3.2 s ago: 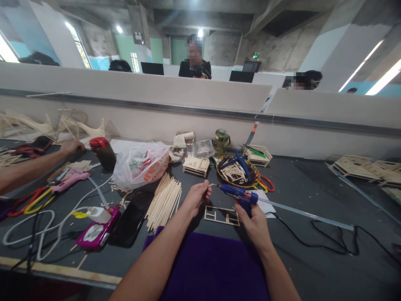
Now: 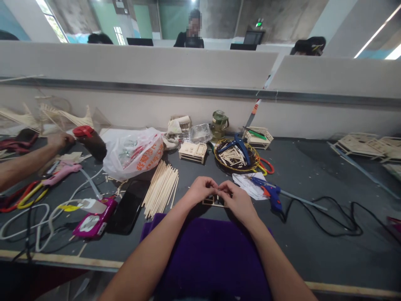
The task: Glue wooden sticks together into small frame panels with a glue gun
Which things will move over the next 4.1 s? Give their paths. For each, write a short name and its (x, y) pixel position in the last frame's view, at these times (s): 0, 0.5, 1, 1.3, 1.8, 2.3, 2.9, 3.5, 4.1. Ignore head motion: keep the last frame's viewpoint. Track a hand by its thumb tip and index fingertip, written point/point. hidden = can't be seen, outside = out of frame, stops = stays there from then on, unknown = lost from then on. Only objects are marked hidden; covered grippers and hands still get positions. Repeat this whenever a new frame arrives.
left hand: (219, 192)/(218, 191) (211, 192)/(213, 190) stops
right hand: (218, 191)/(219, 191) (220, 195)/(217, 196) stops

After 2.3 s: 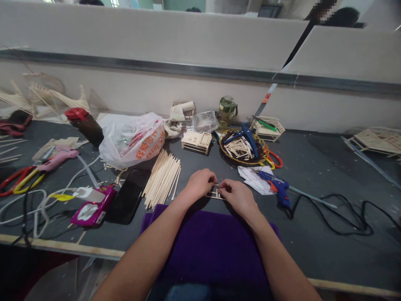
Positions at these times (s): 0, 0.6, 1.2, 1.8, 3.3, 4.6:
short wooden stick: (217, 186) (217, 190) (217, 191) (217, 192) stops
left hand: (213, 184)/(216, 184) (213, 184)/(216, 184) (212, 184)/(216, 184) (212, 184)/(216, 185) (216, 197)/(218, 187) (217, 175)/(219, 176)
right hand: (221, 190)/(220, 191) (223, 188)/(221, 190) (224, 190)/(220, 191) (224, 190)/(219, 191) (228, 195)/(224, 196) (261, 175)/(257, 174)

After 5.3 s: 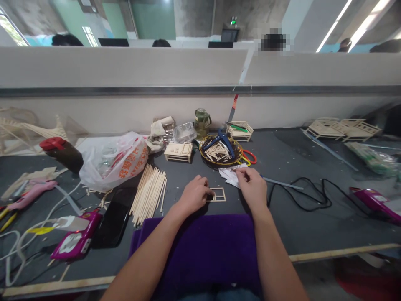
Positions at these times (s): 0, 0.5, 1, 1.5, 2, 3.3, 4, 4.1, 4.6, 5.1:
blue hot glue gun: (254, 178) (254, 178) (255, 178) (259, 170) (244, 168) hidden (222, 174) stops
left hand: (206, 194)/(216, 195) (215, 195)/(211, 195) (212, 193)/(210, 195) (210, 187)/(210, 189) (193, 168)/(192, 167) (190, 168)/(191, 171) (190, 167)/(191, 169) stops
right hand: (240, 172)/(237, 173) (255, 181)/(261, 186) (257, 182)/(261, 187) (258, 177)/(266, 175) (238, 179)/(237, 174) unknown

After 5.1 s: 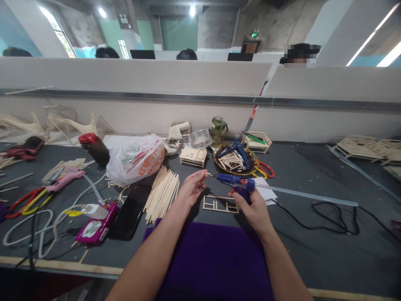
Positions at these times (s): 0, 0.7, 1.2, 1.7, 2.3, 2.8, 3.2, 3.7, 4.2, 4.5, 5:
blue hot glue gun: (239, 183) (240, 184) (276, 191) (276, 194) stops
short wooden stick: (208, 174) (207, 174) (220, 189) (223, 195) (222, 188) (220, 195) (222, 197) (222, 199) (223, 201) (224, 204) (225, 205)
left hand: (206, 174)/(206, 172) (204, 171)/(204, 174) (222, 184)/(220, 187) (225, 189)/(223, 192) (224, 187)/(222, 193) (219, 190)/(220, 190) (218, 200)/(221, 200) (219, 202)/(220, 202) (220, 204)/(220, 204) (222, 209)/(221, 206) (221, 206)/(222, 205)
right hand: (235, 194)/(233, 189) (236, 194)/(235, 188) (269, 196)/(272, 199) (252, 189)/(251, 188) (222, 191)/(222, 185) (225, 195)/(225, 194) (228, 199)/(226, 200) (227, 199)/(225, 202) (226, 200)/(224, 204) (226, 201)/(224, 204) (229, 199)/(226, 204)

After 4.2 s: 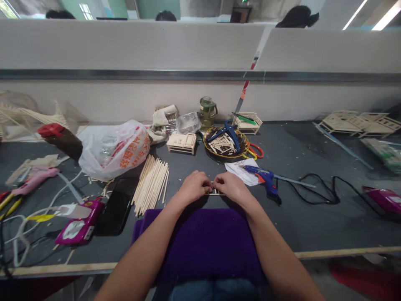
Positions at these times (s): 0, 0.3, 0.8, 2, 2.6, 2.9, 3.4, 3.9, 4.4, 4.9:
left hand: (210, 190)/(211, 189) (213, 194)/(212, 191) (212, 191)/(212, 191) (201, 180)/(206, 181) (202, 181)/(207, 182) (203, 182)/(208, 183) (210, 193)/(212, 194) (211, 192)/(211, 195) (211, 192)/(212, 193) (181, 158)/(185, 157)
right hand: (217, 185)/(215, 188) (216, 186)/(214, 189) (219, 183)/(217, 188) (218, 183)/(216, 189) (218, 184)/(215, 188) (219, 183)/(216, 188) (220, 184)/(216, 190) (219, 185)/(216, 190) (220, 182)/(216, 187) (248, 158)/(242, 154)

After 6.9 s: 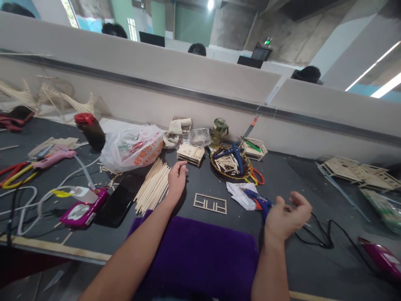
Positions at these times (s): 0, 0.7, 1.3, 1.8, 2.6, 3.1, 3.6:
left hand: (184, 166)/(187, 163) (188, 166)/(190, 164) (188, 168)/(190, 165) (190, 169)/(193, 167) (213, 181)/(212, 186) (220, 193)/(221, 195) (188, 169)/(187, 158)
right hand: (280, 195)/(288, 190) (232, 198)/(230, 200) (224, 199)/(222, 199) (250, 190)/(245, 194) (252, 190)/(248, 187) (228, 196)/(224, 195) unknown

